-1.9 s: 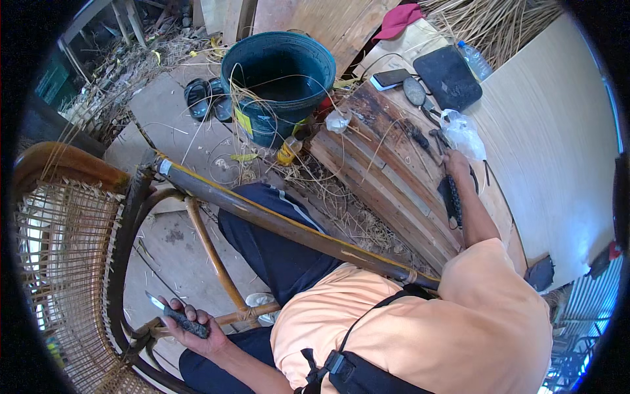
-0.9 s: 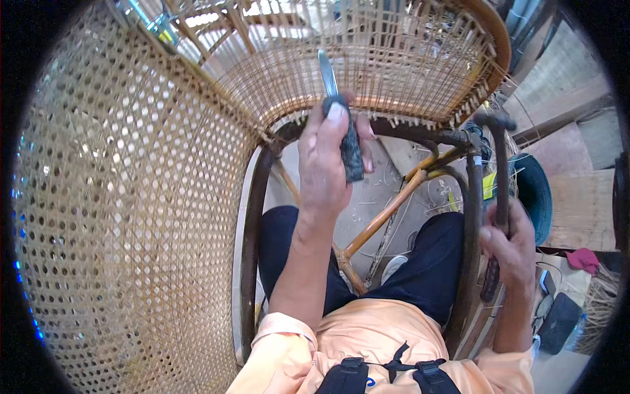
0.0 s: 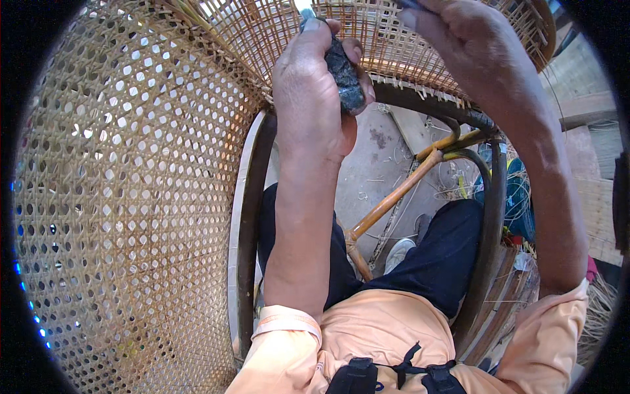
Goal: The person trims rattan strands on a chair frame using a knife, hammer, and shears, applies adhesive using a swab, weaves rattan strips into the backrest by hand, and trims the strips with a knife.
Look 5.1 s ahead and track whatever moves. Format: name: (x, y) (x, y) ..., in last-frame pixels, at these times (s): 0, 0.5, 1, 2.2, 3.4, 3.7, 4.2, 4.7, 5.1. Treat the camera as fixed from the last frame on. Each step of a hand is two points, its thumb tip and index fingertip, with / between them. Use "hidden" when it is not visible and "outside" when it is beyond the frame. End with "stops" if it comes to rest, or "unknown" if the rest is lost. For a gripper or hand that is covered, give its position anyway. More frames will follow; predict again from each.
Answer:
knife with black wrapped handle: (332, 57) (314, 64) (307, 75) (292, 81) (276, 83) (279, 88) (281, 85) (276, 92) (360, 62)
dark metal hammer: (411, 5) (417, 4) hidden outside (318, 9) (320, 3) outside (303, 31) (457, 10)
left hand: (319, 23)/(341, 27) (302, 34)/(323, 34) (297, 45)/(315, 45) (280, 47)/(300, 50) (258, 53)/(279, 54) (264, 56)/(284, 57) (262, 55)/(279, 55) (253, 61)/(273, 58) (363, 45)/(372, 43)
right hand: (412, 12)/outside (419, 1)/(421, 3) (406, 9)/(409, 22) outside (349, 30)/(338, 14) (370, 13)/(353, 10) (369, 22)/(368, 37) (343, 49)/(341, 39) (473, 38)/(470, 20)

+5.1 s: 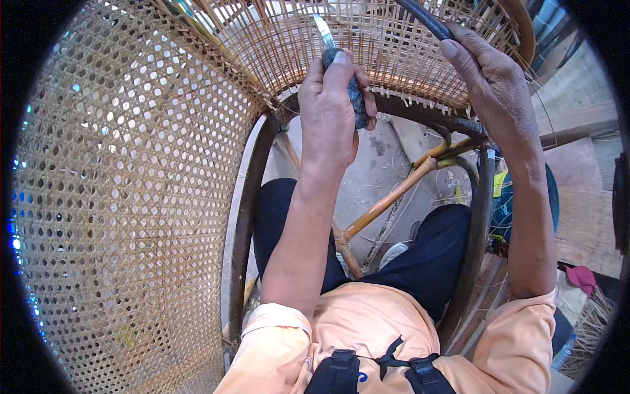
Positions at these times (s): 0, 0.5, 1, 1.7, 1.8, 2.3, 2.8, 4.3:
knife with black wrapped handle: (342, 74) (339, 69) (336, 72) (317, 70) (315, 68) (351, 57) (376, 80) (426, 53)
dark metal hammer: (430, 22) outside (400, 7) (373, 15) (370, 13) (428, 3) (488, 56) (537, 79)
left hand: (343, 59)/(354, 57) (333, 49)/(349, 48) (332, 50)/(347, 52) (308, 49)/(327, 52) (309, 48)/(327, 49) (350, 39)/(365, 42) (375, 58)/(388, 63) (399, 47)/(434, 30)
right hand: (442, 46)/(446, 30) (419, 11)/(417, 6) (411, 33)/(414, 16) (384, 35)/(385, 18) (381, 34)/(383, 17) (443, 24)/(439, 13) (448, 61)/(455, 70) (517, 72)/(517, 65)

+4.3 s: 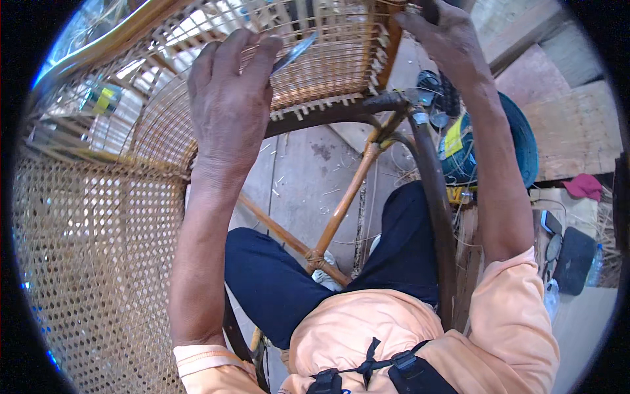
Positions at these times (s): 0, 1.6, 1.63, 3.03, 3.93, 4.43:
knife with black wrapped handle: (281, 63) (229, 111) (214, 111) (209, 134) (254, 121) (257, 119)
dark metal hammer: (429, 12) (429, 11) (429, 12) (507, 24) (305, 24) (282, 45)
left hand: (254, 73)/(273, 36) (234, 130)/(222, 109) (219, 126)/(208, 104) (231, 133)/(221, 121) (231, 93)/(261, 80) (242, 87)/(263, 76)
right hand: (402, 17)/(400, 10) (406, 21)/(412, 6) (407, 21)/(412, 7) (458, 26)/(457, 16) (337, 58)/(335, 33) (312, 54)/(311, 30)

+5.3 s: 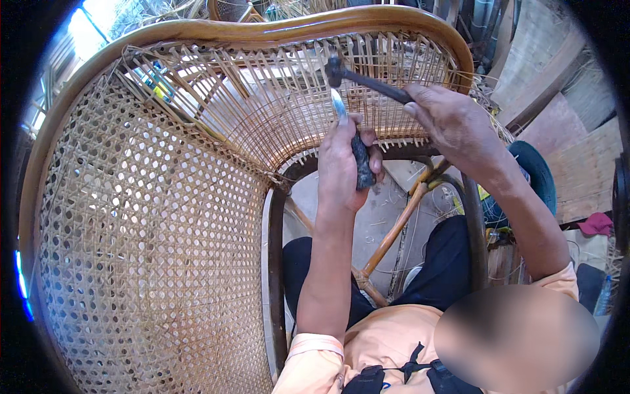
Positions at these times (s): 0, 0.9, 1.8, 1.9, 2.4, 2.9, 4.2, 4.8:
knife with black wrapped handle: (353, 140) (340, 140) (305, 151) (304, 151) (306, 154) (306, 150) (285, 166) (280, 170)
dark metal hammer: (387, 90) (376, 86) (337, 87) (335, 87) (337, 88) (329, 91) (292, 108) (288, 109)
left hand: (344, 116)/(359, 118) (336, 120)/(346, 126) (293, 139)/(309, 126) (292, 139)/(307, 125) (296, 136)/(308, 128) (288, 135)/(308, 127) (266, 149)/(280, 140) (264, 157)/(275, 146)
right hand: (412, 108)/(411, 94) (401, 104)/(399, 87) (367, 106)/(364, 87) (365, 104)/(361, 88) (361, 104)/(357, 86) (354, 109)/(354, 98) (327, 123)/(327, 116) (322, 121)/(319, 113)

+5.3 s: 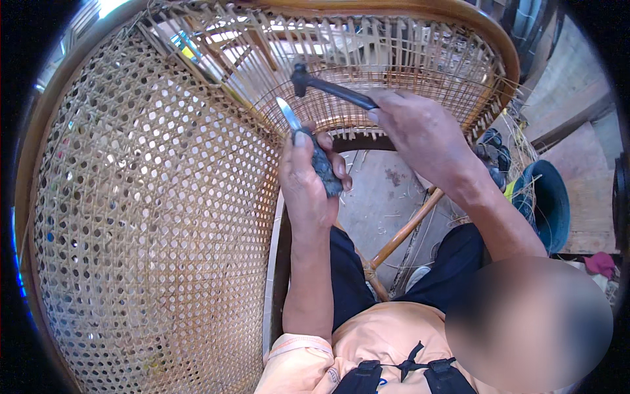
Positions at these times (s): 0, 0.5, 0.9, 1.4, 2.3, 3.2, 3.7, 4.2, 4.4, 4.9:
knife with black wrapped handle: (313, 151) (393, 146) (397, 173) (469, 172) (447, 104) (439, 96) (472, 99) (470, 107) (457, 121) (449, 112)
dark metal hammer: (349, 96) (479, 144) (563, 234) hidden hidden hidden hidden hidden hidden hidden
left hand: (304, 135)/(316, 126) (388, 132)/(403, 130) (392, 154)/(408, 151) (471, 195)/(472, 192) (371, 82)/(379, 62) (343, 80)/(362, 59) (371, 122)/(377, 97) (409, 198)/(410, 187) (403, 165)/(403, 149) (400, 96)/(398, 71)
right hand: (384, 117)/(383, 108) (479, 172)/(480, 159) (545, 251)/(549, 240) (527, 333)/(537, 329) (472, 124)/(463, 119) (465, 116)/(464, 99) (488, 128)/(487, 114) (485, 132)/(486, 123) (468, 141)/(473, 129) (462, 130)/(464, 122)

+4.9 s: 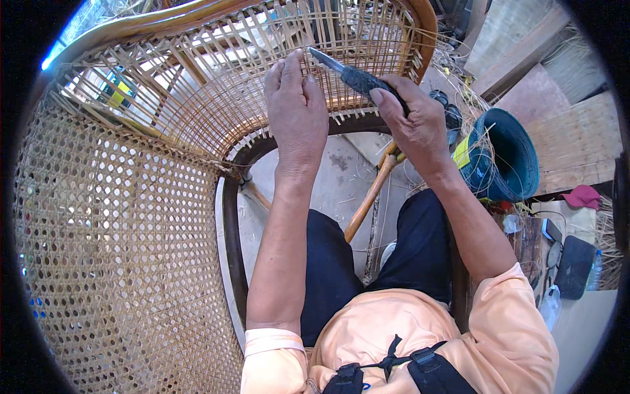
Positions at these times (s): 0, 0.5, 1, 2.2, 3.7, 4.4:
knife with black wrapped handle: (358, 80) (360, 99) (358, 89) (319, 78) (548, 266) (533, 285)
dark metal hammer: hidden hidden hidden hidden (526, 253) (445, 264)
left hand: (305, 79)/(298, 54) (304, 104)/(304, 85) (314, 119)/(313, 106) (241, 118)/(229, 93) outside/(488, 389) (287, 204)/(285, 195)
right hand: (377, 95)/(379, 86) (367, 118)/(373, 107) (372, 107)/(376, 96) (339, 82)/(346, 76) (543, 276)/(554, 268) (417, 261)/(415, 262)

